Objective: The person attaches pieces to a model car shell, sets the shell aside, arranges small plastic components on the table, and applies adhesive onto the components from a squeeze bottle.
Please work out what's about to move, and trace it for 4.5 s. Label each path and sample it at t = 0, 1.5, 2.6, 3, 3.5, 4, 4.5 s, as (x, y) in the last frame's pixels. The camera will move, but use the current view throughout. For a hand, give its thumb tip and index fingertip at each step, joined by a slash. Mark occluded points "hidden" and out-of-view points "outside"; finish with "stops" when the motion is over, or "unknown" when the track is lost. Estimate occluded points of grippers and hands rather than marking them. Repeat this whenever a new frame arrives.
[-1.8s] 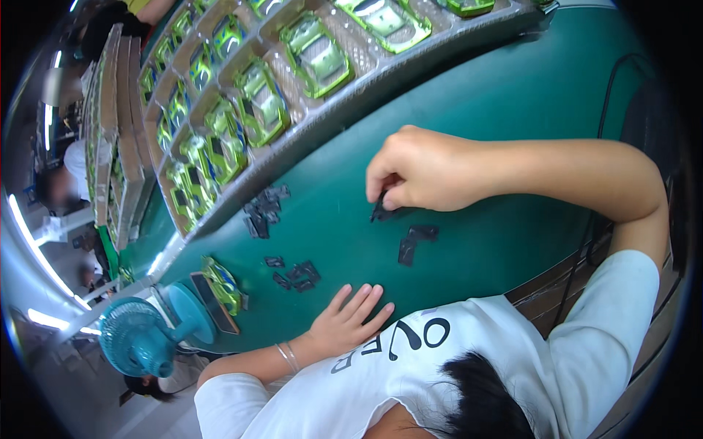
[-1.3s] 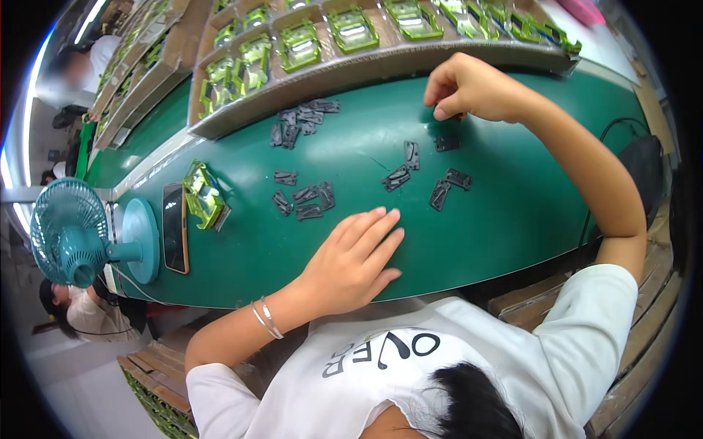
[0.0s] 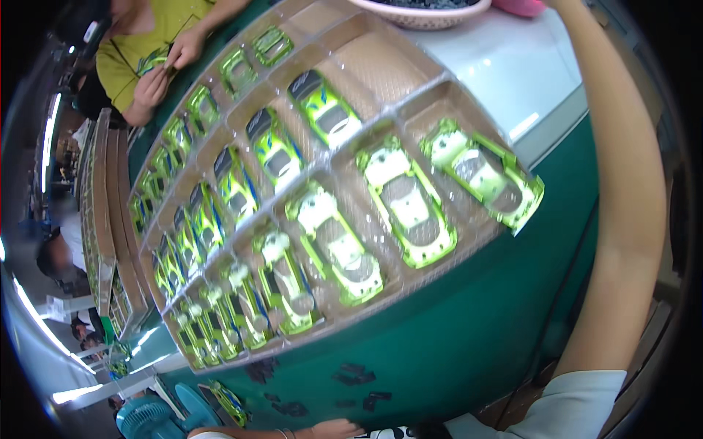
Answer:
squeeze bottle of amber glue: hidden hidden (310, 412) (365, 332) (383, 332) stops
left hand: (343, 435)/(354, 429) (373, 421)/(383, 414) outside/(353, 428) (373, 437)/(359, 426) outside outside outside/(136, 433)

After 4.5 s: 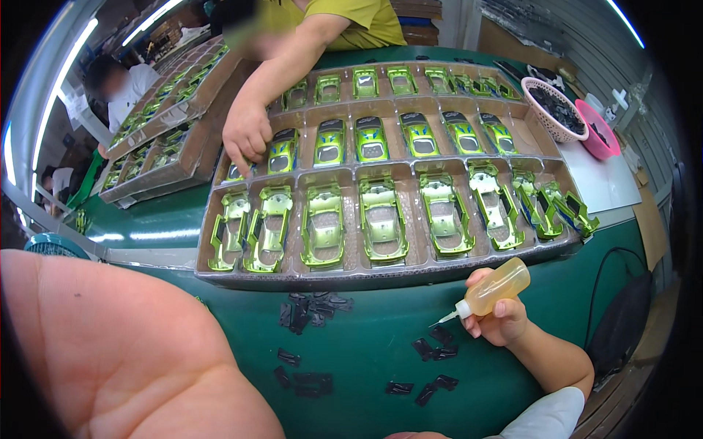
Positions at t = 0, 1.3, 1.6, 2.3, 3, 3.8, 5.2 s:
squeeze bottle of amber glue: (495, 288) (488, 294) (480, 303) (477, 303) (477, 302) (479, 299) (473, 286)
left hand: (210, 308)/(164, 153) (403, 378)/(421, 355) (407, 372)/(423, 351) unknown
right hand: (496, 310)/(467, 281) (477, 302)/(458, 290) (462, 314)/(452, 305) (457, 311)/(451, 310) (456, 309)/(452, 308) (459, 305)/(454, 304) (450, 291)/(445, 291)

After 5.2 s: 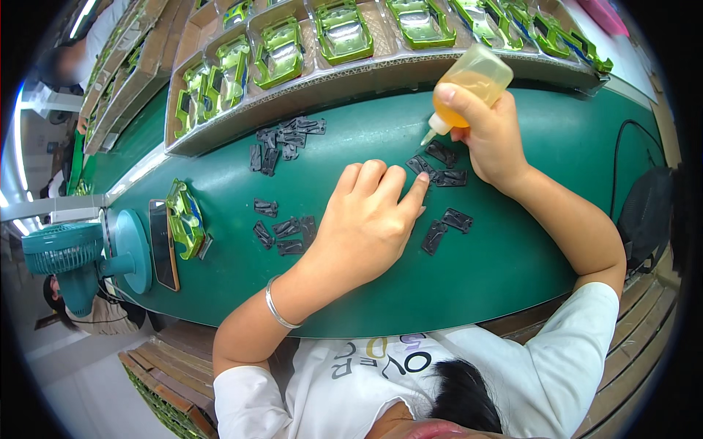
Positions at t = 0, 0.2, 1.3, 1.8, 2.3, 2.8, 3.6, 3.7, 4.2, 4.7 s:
squeeze bottle of amber glue: (470, 88) (496, 82) (478, 88) (499, 87) (493, 92) (509, 87) (503, 103) (502, 103) (507, 94) (481, 112)
right hand: (440, 90)/(437, 100) (476, 74)/(468, 85) (453, 90)/(446, 99) (478, 87)/(472, 99) (468, 91)/(466, 106) (491, 83)/(480, 90) (479, 106)/(474, 117) (477, 106)/(474, 118) (486, 89)/(477, 103) (454, 119)/(451, 131)

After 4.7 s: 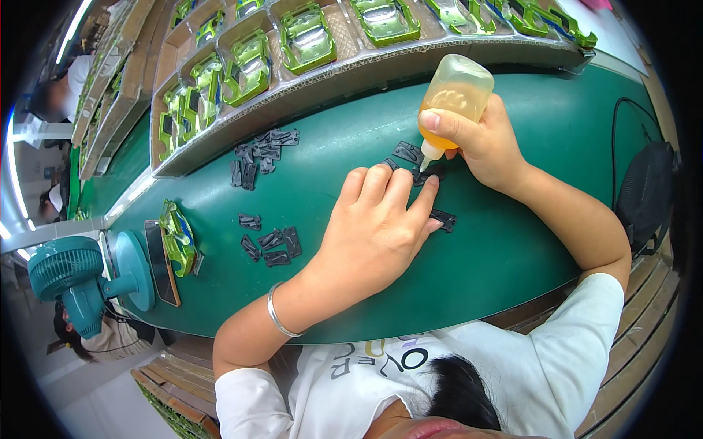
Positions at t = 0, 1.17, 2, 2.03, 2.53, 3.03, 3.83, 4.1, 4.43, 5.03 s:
squeeze bottle of amber glue: (454, 104) (510, 150) (521, 130) (521, 125) (485, 159) (436, 136) (440, 158) (439, 157) (444, 147) (404, 170)
left hand: (424, 225)/(434, 182) (431, 278)/(446, 234) (426, 274)/(437, 230) (425, 274)/(436, 230) (414, 284)/(420, 248) (457, 410)/(443, 395) (387, 285)/(387, 237) (390, 281)/(387, 234) stops
right hand: (423, 115)/(425, 128) (485, 166)/(477, 161) (499, 137)/(485, 137) (503, 128)/(486, 129) (461, 176)/(448, 157) (415, 155)/(404, 140) (414, 175)/(410, 165) (409, 175)/(408, 166) (416, 161)/(414, 157) (372, 194)/(375, 183)

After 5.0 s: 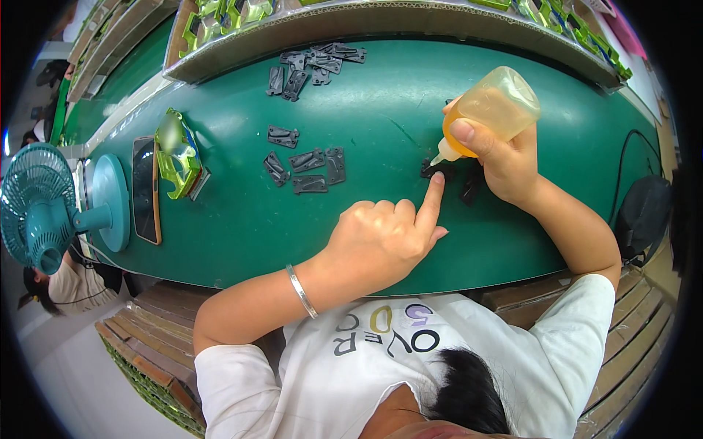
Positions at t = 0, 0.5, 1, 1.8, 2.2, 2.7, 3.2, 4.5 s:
squeeze bottle of amber glue: (490, 112) (514, 91) (469, 50) (391, 75) (398, 73) (397, 122) (389, 129) (361, 119)
left hand: (423, 234)/(433, 183) (426, 228)/(436, 180) (398, 225)/(394, 182) (369, 214)/(357, 170) (332, 203)/(351, 172) (338, 184)/(350, 167) (342, 186)/(348, 171) (332, 219)/(328, 184)
right hand: (455, 126)/(451, 118) (488, 94)/(471, 85) (445, 41)/(416, 52) (351, 93)/(364, 100) (356, 89)/(370, 95) (354, 154)/(361, 129) (348, 158)/(356, 138) (323, 142)/(332, 136)

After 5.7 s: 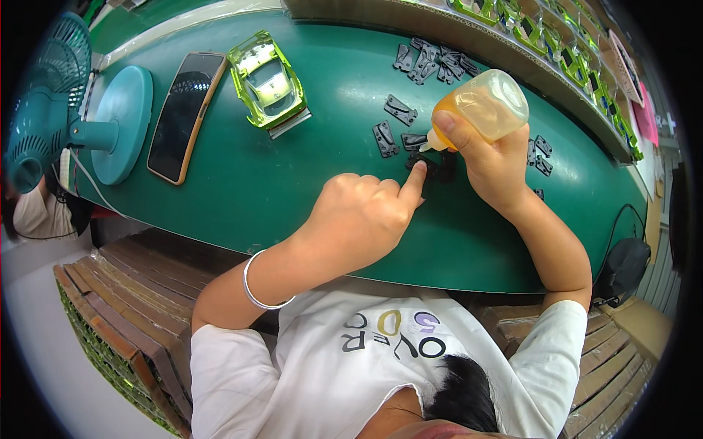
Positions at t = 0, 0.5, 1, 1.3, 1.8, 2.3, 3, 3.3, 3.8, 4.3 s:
squeeze bottle of amber glue: (479, 111) (507, 95) (497, 97) (496, 99) (479, 83) (467, 82) (473, 69) (472, 69) (457, 42) (445, 42)
left hand: (404, 202)/(416, 170) (411, 184)/(420, 162) (415, 178)/(420, 148) (415, 176)/(420, 148) (413, 175)/(418, 149) (414, 177)/(420, 149) (400, 149)/(402, 126) (396, 146)/(398, 125) stops
right hand: (440, 116)/(437, 114) (469, 97)/(466, 93) (460, 101)/(458, 101) (460, 102)/(457, 100) (441, 91)/(439, 88) (427, 92)/(428, 87) (436, 75)/(436, 76) (436, 74)/(436, 76) (423, 44)/(422, 52) (410, 48)/(412, 52)

